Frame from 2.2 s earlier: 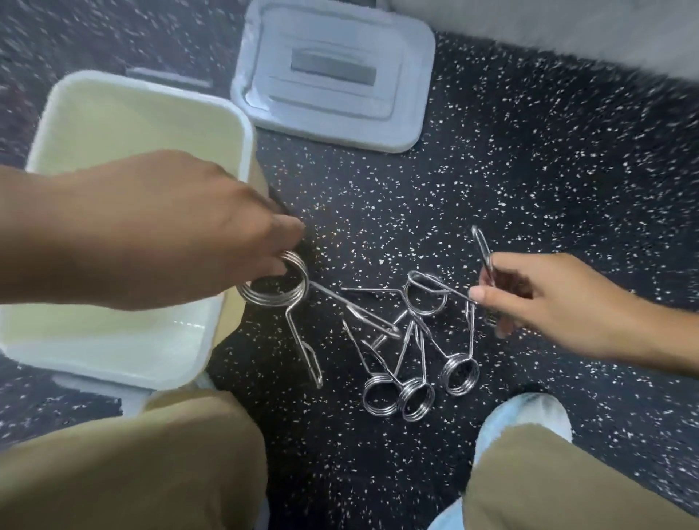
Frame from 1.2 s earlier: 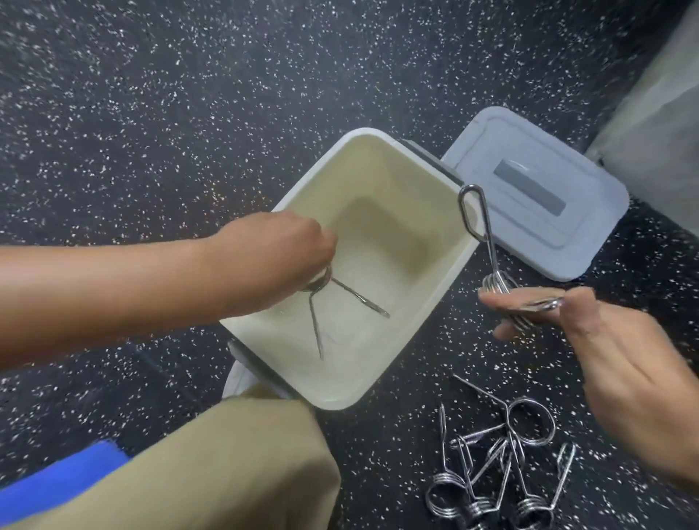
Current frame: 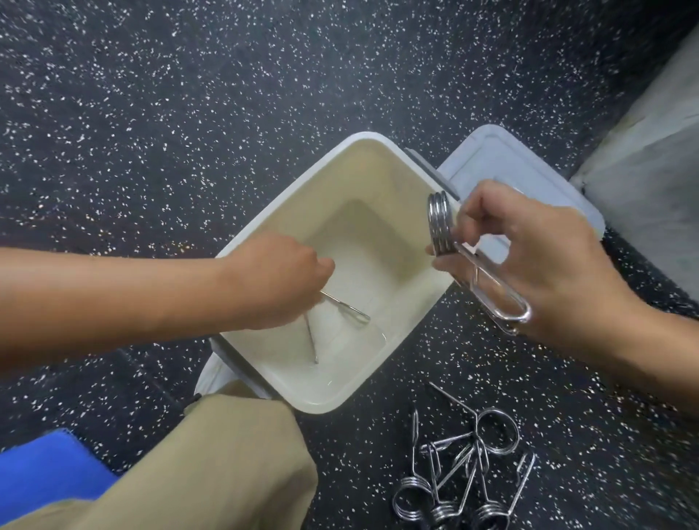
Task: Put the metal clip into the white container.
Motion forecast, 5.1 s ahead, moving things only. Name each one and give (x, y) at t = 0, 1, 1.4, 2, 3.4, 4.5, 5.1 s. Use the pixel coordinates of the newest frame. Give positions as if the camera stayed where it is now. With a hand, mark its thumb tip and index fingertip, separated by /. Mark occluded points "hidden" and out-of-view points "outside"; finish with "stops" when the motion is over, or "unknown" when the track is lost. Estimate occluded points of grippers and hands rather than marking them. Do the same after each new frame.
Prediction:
metal spring clip: (450, 240) (354, 235) stops
metal spring clip: (487, 429) (487, 429) (487, 429) (487, 429) (511, 409) (613, 455) (621, 459)
metal spring clip: (446, 508) (446, 508) (446, 508) (446, 508) (446, 508) (491, 518) (543, 486)
left hand: (326, 282)/(309, 272) (286, 281)/(258, 273) (291, 291)/(259, 282) (382, 321)/(348, 301) (440, 490)/(420, 473) (465, 510)/(474, 507) (560, 514)/(491, 479)
right hand: (442, 271)/(469, 248) (374, 231)/(361, 246) (372, 229)/(346, 229) (416, 277)/(408, 280) (502, 413)/(502, 425) (597, 460)/(609, 459) (600, 465)/(634, 468)

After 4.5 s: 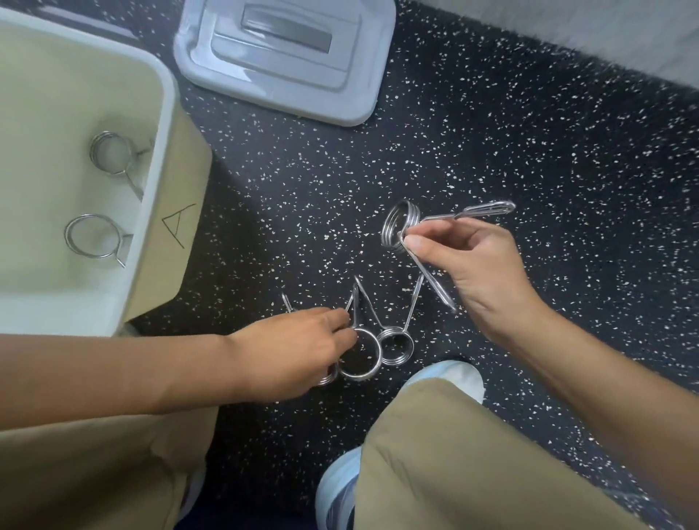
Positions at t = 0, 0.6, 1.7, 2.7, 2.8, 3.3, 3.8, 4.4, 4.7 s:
metal spring clip: (413, 229) (392, 226) (229, 223) (117, 181) (82, 160) (20, 132) (84, 152) (105, 155) (105, 155)
metal spring clip: (358, 345) (269, 290) (23, 220) (88, 234) (81, 233) (74, 232) stops
left hand: (330, 351)/(348, 344) (293, 307)/(243, 313) outside/(14, 191) (64, 226)/(66, 202) (58, 224)/(58, 201) outside/(1, 233) (10, 239)/(19, 264) (50, 224)/(61, 252) (129, 224)/(127, 250)
right hand: (408, 243)/(413, 235) (386, 244)/(412, 228) (217, 247)/(248, 207) (116, 205)/(88, 123) (88, 186)/(45, 113) (28, 102)/(16, 126) (99, 146)/(105, 163) (113, 148)/(102, 144) (184, 215)/(168, 203)

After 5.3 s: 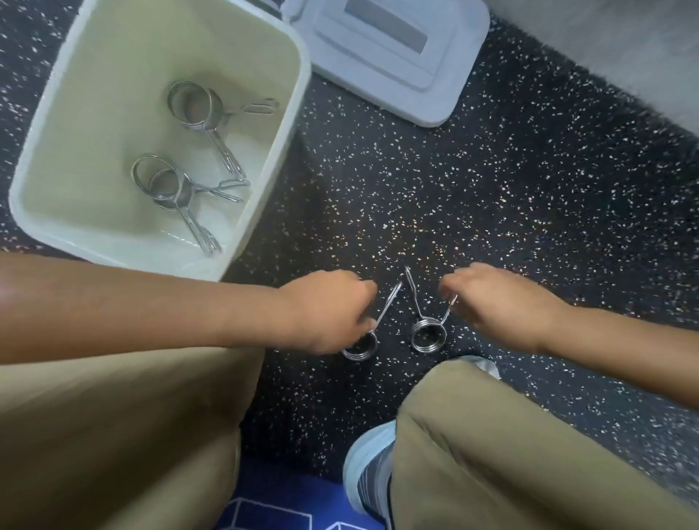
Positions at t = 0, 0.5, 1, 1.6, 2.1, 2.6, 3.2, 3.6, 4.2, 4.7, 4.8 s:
metal spring clip: (363, 337) (366, 335) (361, 340) (365, 291) (340, 225) (186, 143) (185, 188) (174, 183) stops
metal spring clip: (429, 325) (429, 330) (430, 329) (417, 284) (397, 234) (337, 179) (311, 180) (298, 149) (190, 53) (192, 111) (190, 113)
left hand: (374, 319)/(361, 307) (369, 330)/(359, 316) (353, 329)/(352, 325) (364, 305)/(355, 297) (338, 248)/(321, 229) (176, 162)/(164, 146) (161, 183)/(163, 184) (162, 193)/(161, 198) (157, 178)/(146, 182) (148, 171)/(119, 171) (150, 170)/(117, 170)
right hand: (458, 305)/(442, 295) (427, 330)/(435, 322) (431, 340)/(436, 319) (405, 304)/(422, 290) (387, 254)/(405, 247) (329, 200)/(346, 196) (306, 200)/(321, 196) (305, 164)/(310, 165) (211, 54)/(203, 50) (224, 100)/(220, 113) (218, 99)/(221, 115)

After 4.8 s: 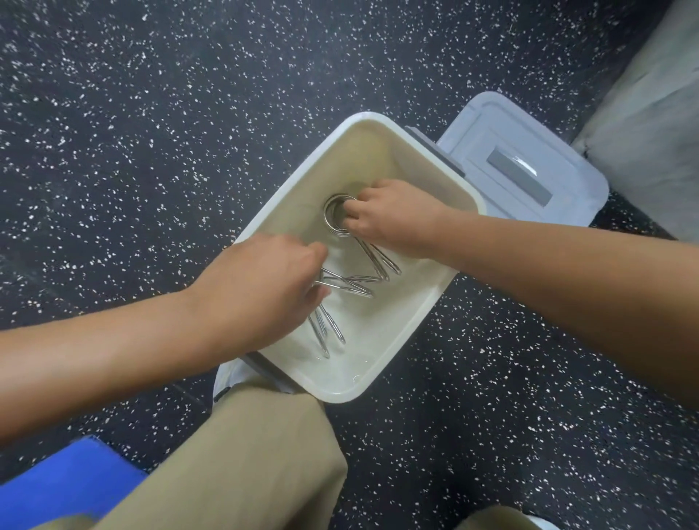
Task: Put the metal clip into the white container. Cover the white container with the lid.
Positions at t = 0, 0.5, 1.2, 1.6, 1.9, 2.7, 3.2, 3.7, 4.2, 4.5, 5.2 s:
gray plastic lid with handle: (520, 175) (520, 175) (520, 175) (518, 182) (547, 187) (528, 240) (396, 248) (346, 251) (352, 252) (353, 248) (362, 248)
left hand: (333, 280)/(305, 274) (340, 276)/(306, 272) (412, 285)/(369, 277) (423, 289)/(379, 281) (432, 294)/(386, 287) (385, 254)/(341, 259) (283, 153)/(239, 201) (284, 271)/(279, 252) (301, 394)/(337, 293) (283, 324)/(332, 288) (355, 333)/(336, 291)
right hand: (378, 216)/(372, 226) (396, 202)/(392, 201) (515, 180)/(533, 169) (528, 177)/(542, 164) (555, 189)/(575, 174) (532, 231)/(568, 267) (412, 252)/(406, 258) (354, 252)/(349, 255) (454, 150)/(458, 136) (426, 153)/(446, 168) (448, 143)/(446, 163)

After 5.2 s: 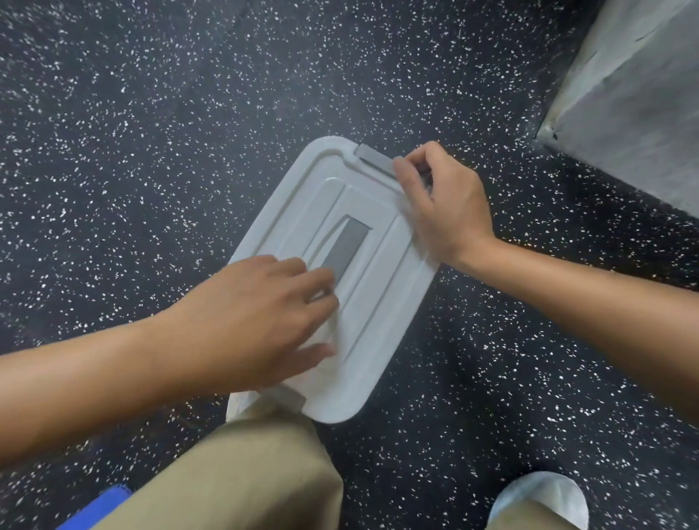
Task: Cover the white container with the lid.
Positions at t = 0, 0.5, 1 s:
left hand: (336, 351)/(317, 313) (479, 321)/(444, 317) (472, 337)/(435, 332)
right hand: (399, 157)/(406, 174) (497, 207)/(473, 219) (475, 249)/(465, 264)

